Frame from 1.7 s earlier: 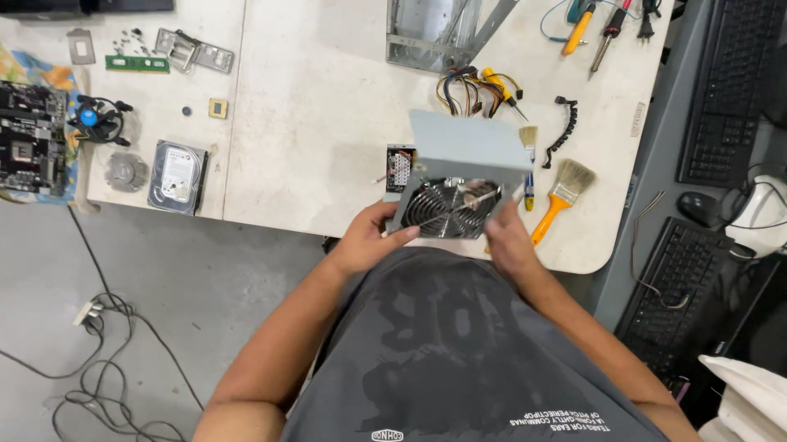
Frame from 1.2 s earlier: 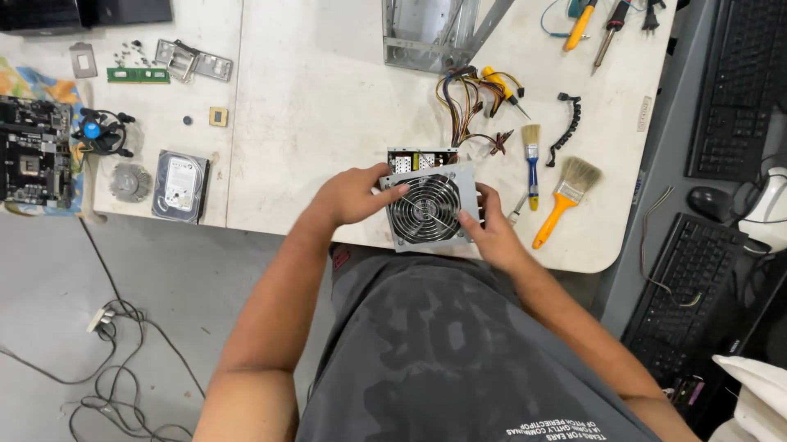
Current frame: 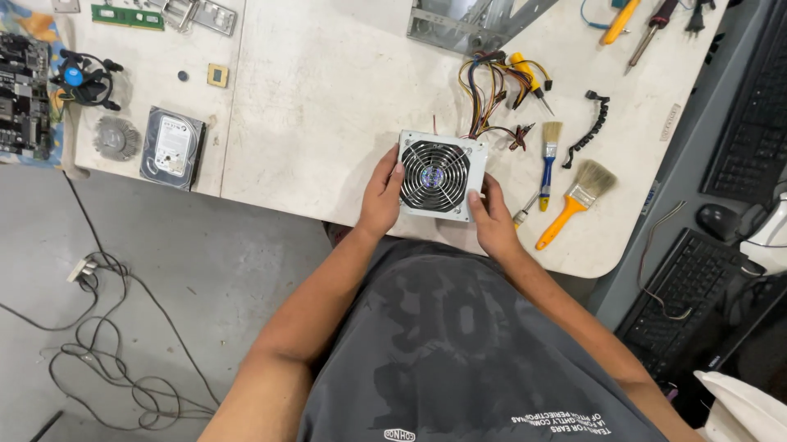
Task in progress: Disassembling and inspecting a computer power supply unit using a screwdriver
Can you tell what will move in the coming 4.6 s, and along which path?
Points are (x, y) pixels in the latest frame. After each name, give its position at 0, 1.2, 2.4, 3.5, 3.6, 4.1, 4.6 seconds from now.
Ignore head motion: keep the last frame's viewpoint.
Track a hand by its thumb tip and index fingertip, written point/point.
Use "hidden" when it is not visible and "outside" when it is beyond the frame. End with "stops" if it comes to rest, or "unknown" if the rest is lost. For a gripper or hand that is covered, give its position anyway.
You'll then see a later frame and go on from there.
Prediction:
grey power supply cover with fan grille: (439, 177) (434, 175) (434, 175) (430, 173) (429, 171) (431, 172) (421, 187)
left hand: (399, 166)/(397, 147) (404, 169)/(397, 140) (396, 176)/(393, 159) (395, 172)/(393, 157) (394, 170)/(393, 154) (395, 173)/(393, 155) (377, 190)/(373, 160)
right hand: (472, 191)/(479, 170) (471, 188)/(468, 185) (470, 191)/(471, 183) (465, 186)/(466, 181) (465, 185)/(466, 181) (466, 188)/(468, 182) (477, 202)/(486, 181)

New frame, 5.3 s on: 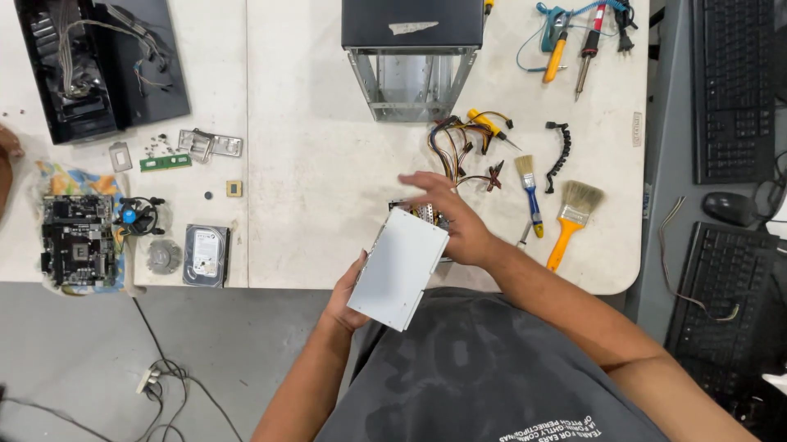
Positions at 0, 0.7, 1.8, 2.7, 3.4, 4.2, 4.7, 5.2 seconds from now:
grey power supply cover with fan grille: (397, 268) (370, 242) (417, 228) (427, 229) (427, 227) (427, 227) (425, 231) (412, 227)
left hand: (365, 252)/(391, 255) (376, 256)/(409, 251) (383, 241)/(374, 218) (393, 239)/(387, 217) (395, 232)/(389, 210) (381, 232)/(391, 214) (393, 238)/(387, 215) (368, 234)/(374, 219)
right hand: (412, 234)/(409, 199) (418, 247)/(415, 241) (466, 217)/(464, 217) (470, 221)/(463, 223) stops

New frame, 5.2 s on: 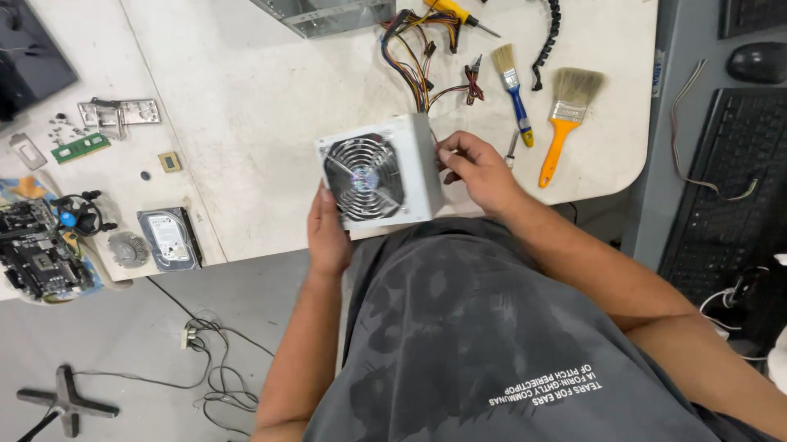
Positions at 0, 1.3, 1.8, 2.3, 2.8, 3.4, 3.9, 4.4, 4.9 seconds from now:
grey power supply cover with fan grille: (376, 174) (389, 142) (421, 151) (408, 157) (402, 163) (396, 171) (412, 155) (388, 154) (391, 160)
left hand: (327, 193)/(331, 172) (340, 160)/(355, 154) (380, 146)/(373, 133) (367, 154)/(362, 136) (359, 158)/(358, 143) (354, 167)/(353, 150) (356, 174)/(351, 150) (347, 171)/(340, 152) (360, 177)/(349, 154)
right hand: (443, 154)/(440, 154) (443, 141)/(452, 144) (447, 148)/(448, 141) (437, 149)/(440, 123) (447, 148)/(457, 127) (454, 140)/(454, 125) (462, 154)/(461, 141) (435, 169)/(442, 152) (433, 164)/(438, 151)

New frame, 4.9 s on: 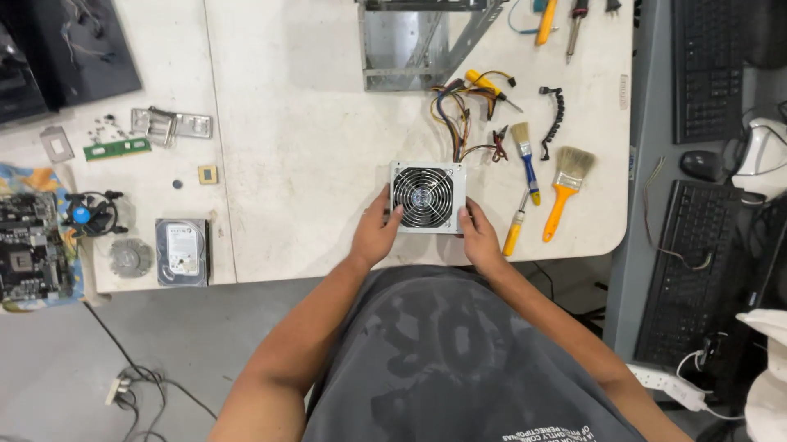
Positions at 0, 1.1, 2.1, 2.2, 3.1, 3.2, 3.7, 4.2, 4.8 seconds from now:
screwdriver with yellow and white handle: (516, 222) (516, 222) (516, 222) (516, 222) (526, 212) (524, 207) (512, 217) (498, 267) (475, 264)
left hand: (401, 207)/(389, 188) (403, 215)/(394, 200) (383, 215)/(380, 215) (386, 215)/(383, 216) (380, 214)/(377, 213) (361, 219)/(364, 219) (178, 191)/(181, 192) (64, 143)/(71, 134) (86, 126)/(87, 128)
right hand: (463, 206)/(463, 197) (467, 210)/(472, 198) (480, 208)/(478, 200) (480, 208)/(477, 200) (520, 212)/(530, 214) (508, 223)/(518, 218) (506, 219)/(514, 219) (492, 266)/(502, 268) (466, 264)/(477, 265)

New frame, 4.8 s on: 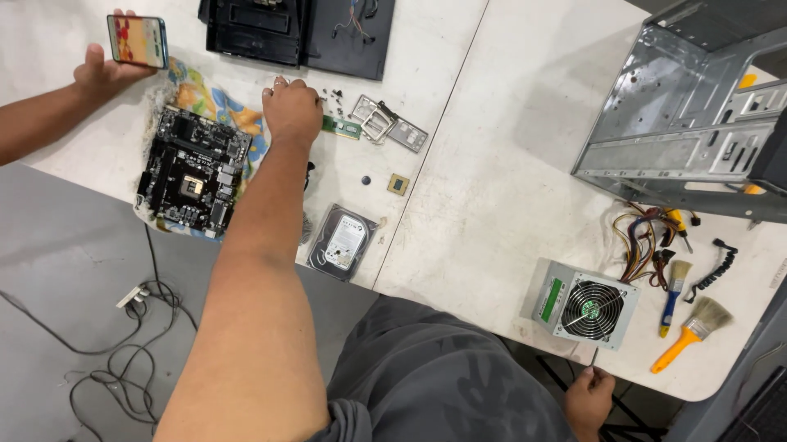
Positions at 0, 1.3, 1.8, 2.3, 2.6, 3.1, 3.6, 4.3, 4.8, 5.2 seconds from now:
screwdriver with yellow and white handle: (592, 368) (488, 275) (529, 304) (528, 313) (526, 317) (526, 310) stops
left hand: (316, 100)/(311, 100) (449, 238)/(452, 247) (318, 104)/(319, 98) (331, 100)/(328, 94) (331, 100)/(327, 95) (325, 108)/(322, 104) (322, 109)/(322, 105) (327, 116)/(324, 106) (322, 100)/(319, 99) (320, 106)/(320, 101)
right hand: (590, 368)/(595, 371) (478, 275)/(477, 276) (517, 299)/(514, 310) (517, 308)/(514, 322) (515, 310)/(512, 325) (513, 304)/(511, 319) stops

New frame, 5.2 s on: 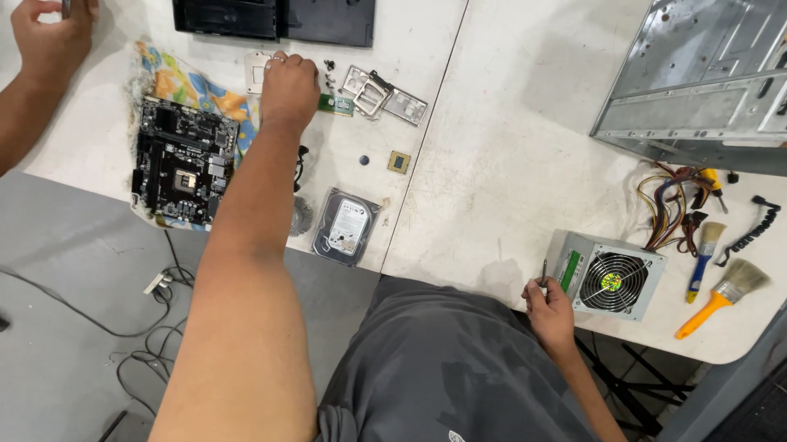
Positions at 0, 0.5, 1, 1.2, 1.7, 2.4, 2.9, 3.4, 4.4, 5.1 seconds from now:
screwdriver with yellow and white handle: (544, 285) (534, 275) (534, 248) (536, 250) (537, 250) (539, 251) (596, 309) (689, 327) (714, 284) (691, 308)
left hand: (311, 79)/(310, 74) (489, 234)/(490, 231) (435, 158)/(446, 147) (311, 92)/(309, 87) (309, 80)/(306, 75) (333, 78)/(334, 89) (561, 281)/(561, 293) (665, 305)/(657, 309) (684, 266)/(679, 259) (679, 262)/(685, 254)
right hand: (531, 281)/(529, 292) (526, 260)/(520, 265) (518, 243)/(527, 246) (525, 243)/(534, 245) (528, 244)/(534, 246) (530, 248)/(533, 248) (569, 303)/(577, 291) (670, 317)/(672, 310) (698, 278)/(694, 277) (680, 302)/(677, 300)

